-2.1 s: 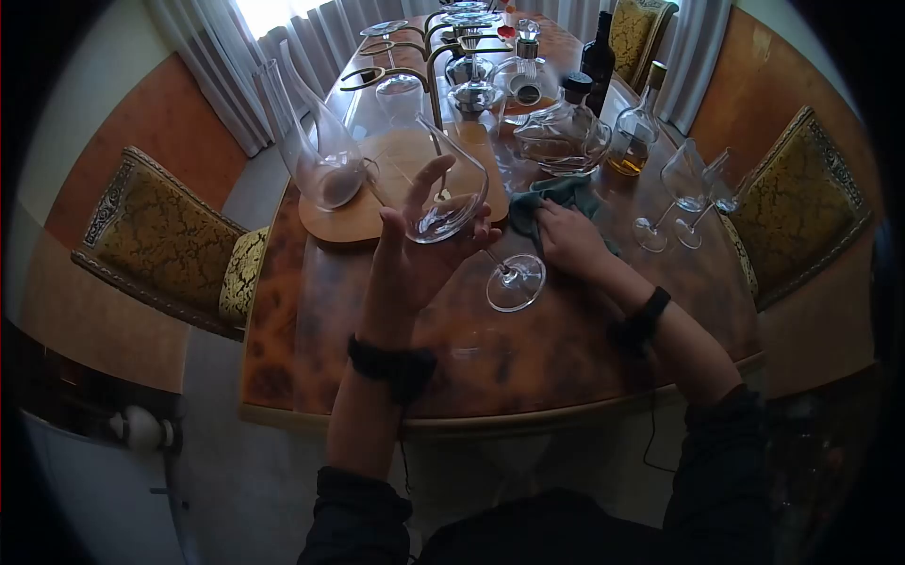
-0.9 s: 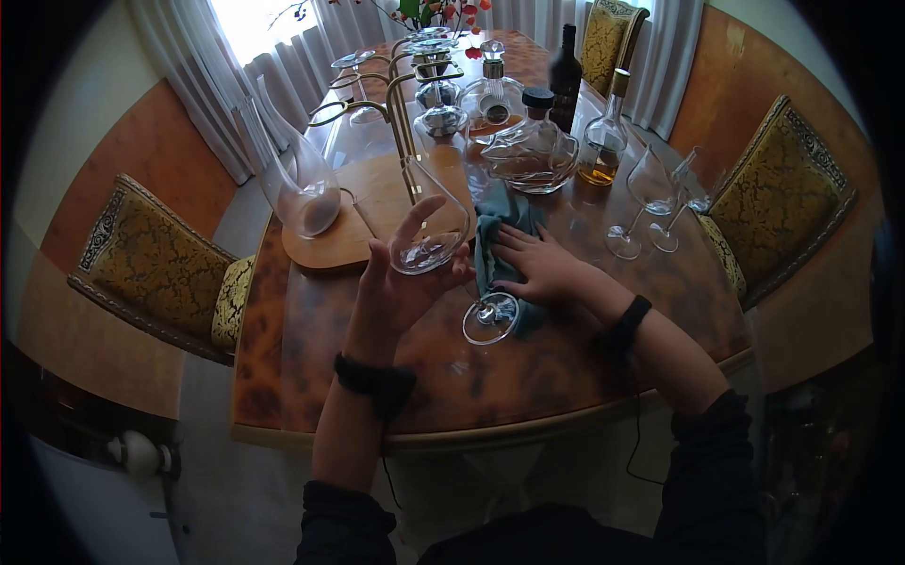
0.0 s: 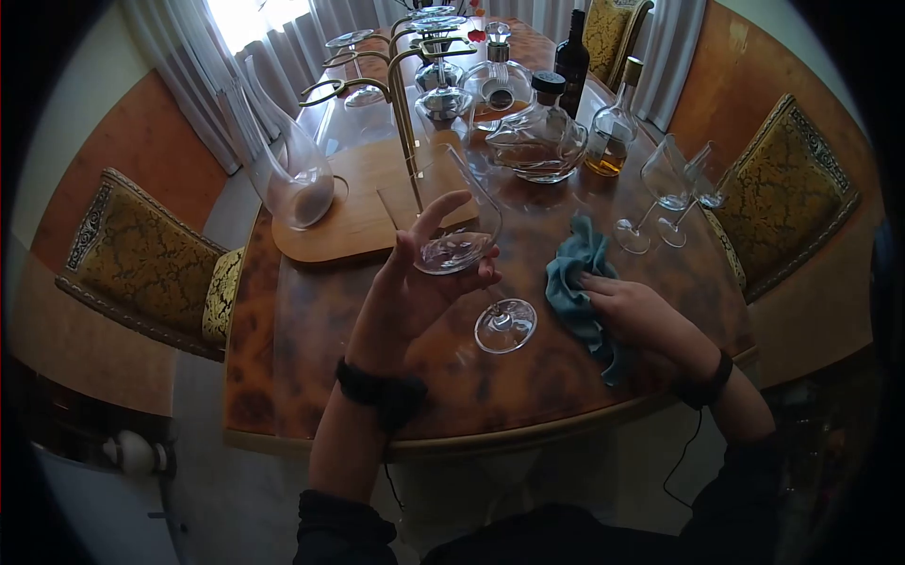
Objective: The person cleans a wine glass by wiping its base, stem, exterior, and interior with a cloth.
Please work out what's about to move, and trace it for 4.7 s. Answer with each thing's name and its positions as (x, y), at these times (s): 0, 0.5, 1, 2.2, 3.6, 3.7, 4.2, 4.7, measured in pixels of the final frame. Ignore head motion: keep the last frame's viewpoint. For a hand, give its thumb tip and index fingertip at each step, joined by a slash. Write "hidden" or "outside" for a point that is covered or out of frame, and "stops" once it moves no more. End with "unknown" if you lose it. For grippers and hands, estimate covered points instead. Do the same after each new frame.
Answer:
clear wine glass: (450, 233) (456, 235) (446, 249) (438, 221) (516, 259) (528, 258) (513, 268) (509, 276)
teal cleaning cloth: (577, 285) (531, 276) (507, 313) (529, 335) (562, 250) (577, 237) (558, 274) (555, 277)
left hand: (383, 229)/(466, 195) (406, 228)/(467, 196) (376, 255)/(431, 181) (368, 229)/(445, 282) (513, 268)/(481, 302) (516, 264)/(508, 303) (509, 301)/(529, 279) (325, 210)/(423, 186)
right hand: (600, 312)/(581, 284) (534, 251)/(497, 256) (521, 289)/(495, 300) (515, 289)/(511, 316) (560, 243)/(544, 239) (579, 235)/(560, 223) (553, 280)/(565, 279) (551, 283)/(564, 278)

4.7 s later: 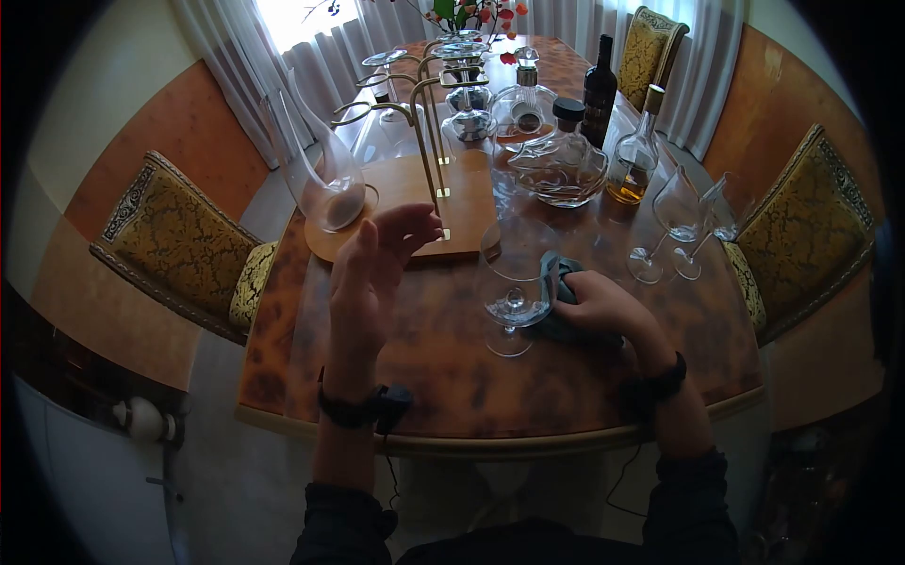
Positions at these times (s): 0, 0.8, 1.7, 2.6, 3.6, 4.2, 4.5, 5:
clear wine glass: (516, 294) hidden (503, 273) (518, 270) (499, 248) (449, 271) (444, 268) (434, 276)
teal cleaning cloth: (560, 299) hidden (533, 273) (520, 356) (523, 350) (512, 348) (511, 332) (508, 361)
left hand: (341, 222)/(429, 206) (268, 282)/(507, 232) (521, 298)/(500, 259) (539, 323)/(506, 220) (443, 277)/(506, 226) (377, 255)/(483, 277) (368, 252)/(464, 293) (373, 246)/(454, 310)
right hand: (554, 305)/(569, 301) (518, 318)/(499, 300) (529, 252)/(510, 253) (510, 294)/(490, 288) (516, 302)/(503, 301) (514, 313)/(497, 310) (530, 286)/(504, 290) (519, 295)/(484, 321)

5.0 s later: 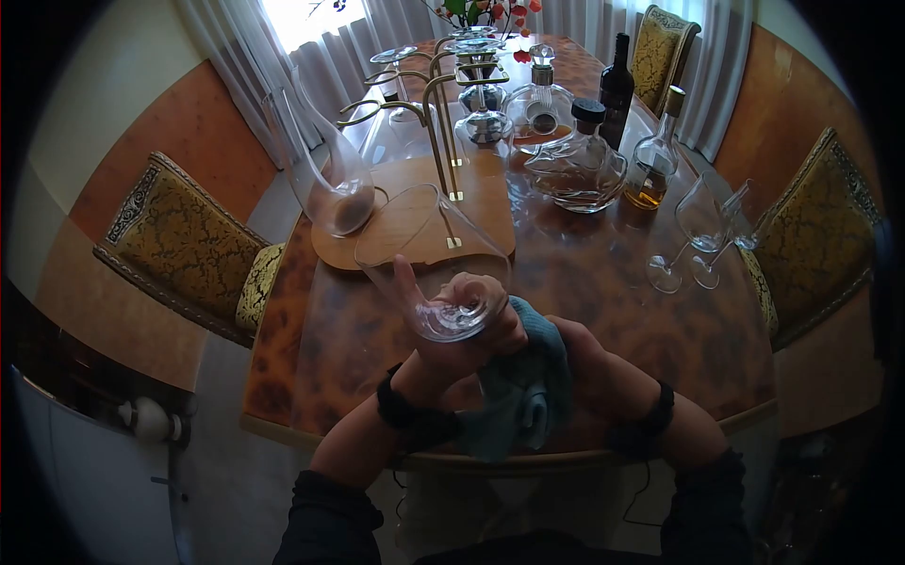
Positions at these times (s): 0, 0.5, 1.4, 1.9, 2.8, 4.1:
clear wine glass: (450, 290) (462, 308) (470, 316) (459, 304) (485, 310) (463, 241)
teal cleaning cloth: (526, 379) (526, 376) (550, 391) (529, 361) (535, 364) (568, 279)
left hand: (384, 257)/(471, 328) (415, 262)/(497, 340) (419, 269)/(506, 342) (443, 256)/(483, 324) (461, 271)/(506, 335) (391, 243)/(487, 271)
right hand: (538, 309)/(502, 336) (528, 315)/(504, 333) (531, 318)/(502, 347) (530, 312)/(506, 334) (522, 315)/(511, 323) (593, 271)/(568, 267)

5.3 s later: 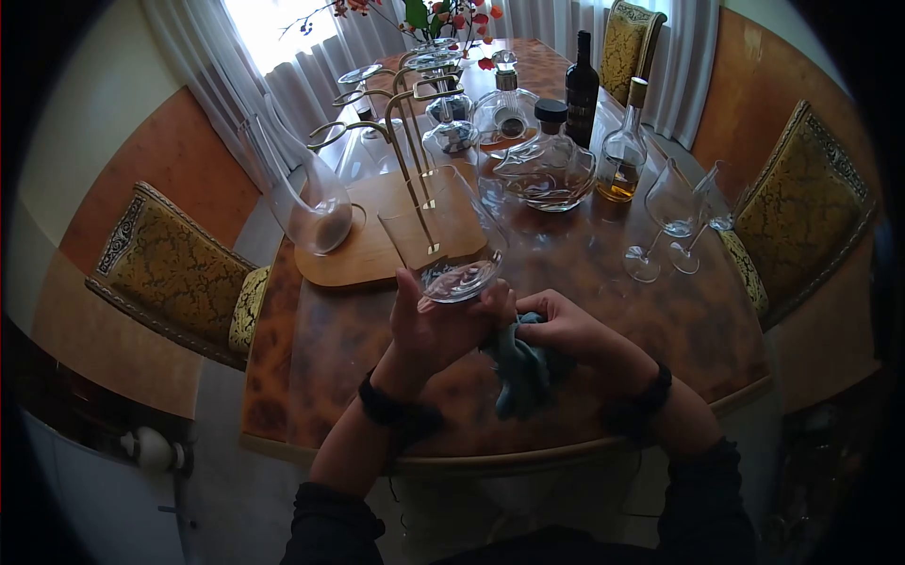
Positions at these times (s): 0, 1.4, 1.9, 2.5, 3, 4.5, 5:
clear wine glass: (452, 258) (502, 290) (511, 293) (498, 282) (502, 297) (510, 299) (507, 323)
teal cleaning cloth: (523, 364) (558, 308) (550, 320) (571, 264) (547, 300) (551, 312) (534, 342)
left hand: (391, 266)/(493, 297) (525, 333)/(473, 312) (519, 334)/(485, 303) (521, 321)/(481, 305) (518, 339)/(467, 316) (516, 326)/(485, 254) (511, 363)/(507, 288)
right hand: (510, 331)/(493, 332) (546, 276)/(529, 264) (540, 281)/(528, 270) (585, 251)/(575, 219) (566, 315)/(536, 301) (575, 274)/(528, 287) (549, 346)/(519, 355)

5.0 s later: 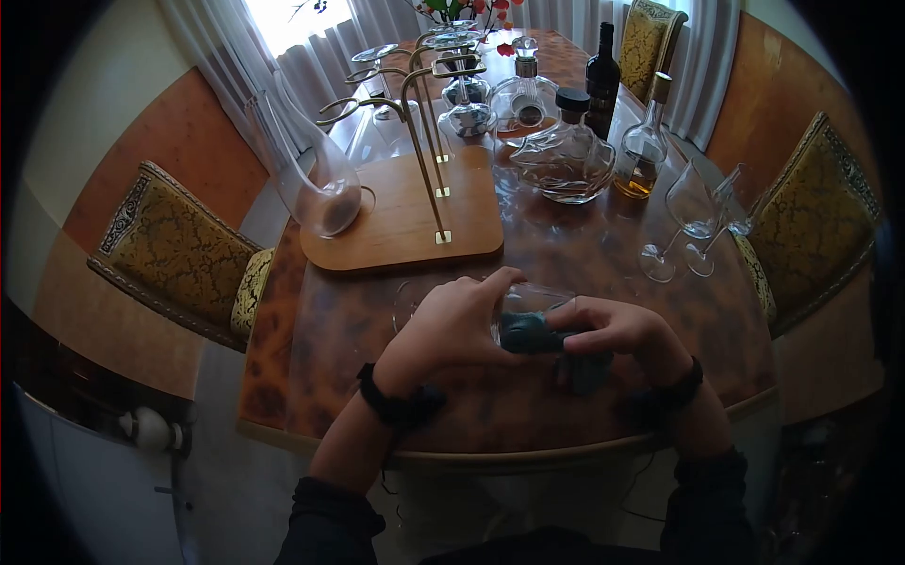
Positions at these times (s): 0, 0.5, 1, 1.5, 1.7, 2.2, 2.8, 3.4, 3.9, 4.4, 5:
clear wine glass: (520, 316) (520, 305) (520, 303) (526, 312) (521, 318) (509, 276) (507, 269) (517, 291) stops
teal cleaning cloth: (549, 339) (551, 328) (548, 321) (556, 328) (553, 333) (596, 276) (620, 280) (546, 288) (556, 306) (552, 304) (564, 293)
left hand: (522, 359)/(522, 280) (525, 353)/(514, 268) (532, 342)/(504, 265) (533, 352)/(516, 275) (524, 355)/(517, 273) (535, 321)/(495, 241) (530, 316)/(493, 237) (542, 349)/(522, 250) (540, 347)/(517, 244) (540, 345)/(516, 240) (539, 342)/(515, 249)
right hand: (565, 344)/(532, 351) (559, 319)/(530, 314) (561, 328)/(534, 319) (585, 359)/(539, 342) (579, 382)/(528, 353) (619, 269)/(596, 240) (642, 223)/(626, 208) (571, 292)/(544, 253) (556, 281)/(548, 276) (565, 277)/(538, 265) (604, 244)/(573, 237)

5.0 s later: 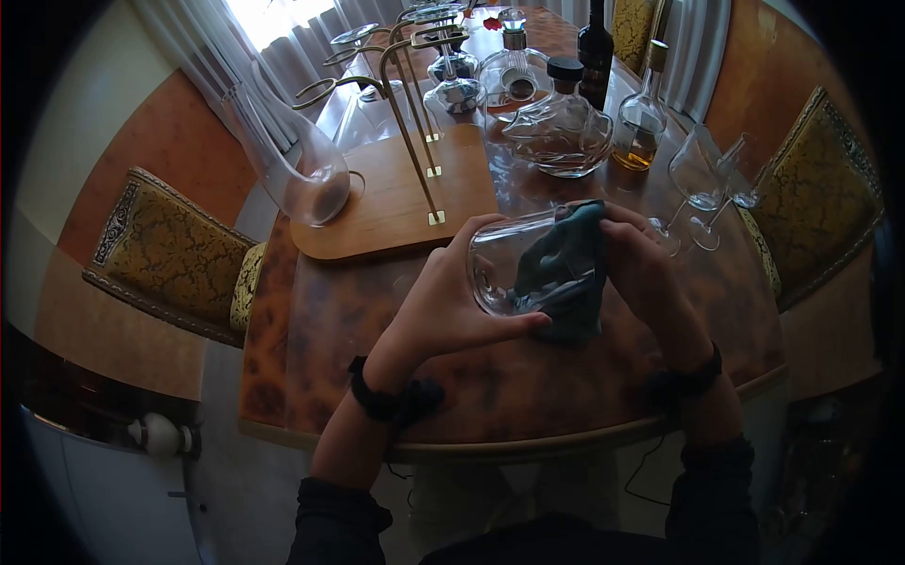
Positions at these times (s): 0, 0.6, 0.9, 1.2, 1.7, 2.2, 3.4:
clear wine glass: (512, 264) (512, 279) (521, 288) (518, 280) (450, 227) stops
teal cleaning cloth: (566, 271) (551, 290) (545, 294) (558, 291) (578, 275) (556, 299) (555, 298)
left hand: (541, 326)/(511, 227) (528, 325)/(504, 253) (534, 333)/(501, 252) (532, 326)/(498, 241) (500, 254)/(441, 189) (435, 216)/(483, 211) (420, 206)/(479, 216)
right hand: (607, 218)/(573, 211) (587, 291)/(566, 272) (578, 297)/(557, 280) (581, 307)/(553, 281) (604, 248)/(576, 217) (575, 292)/(545, 244) (573, 283)/(546, 242)

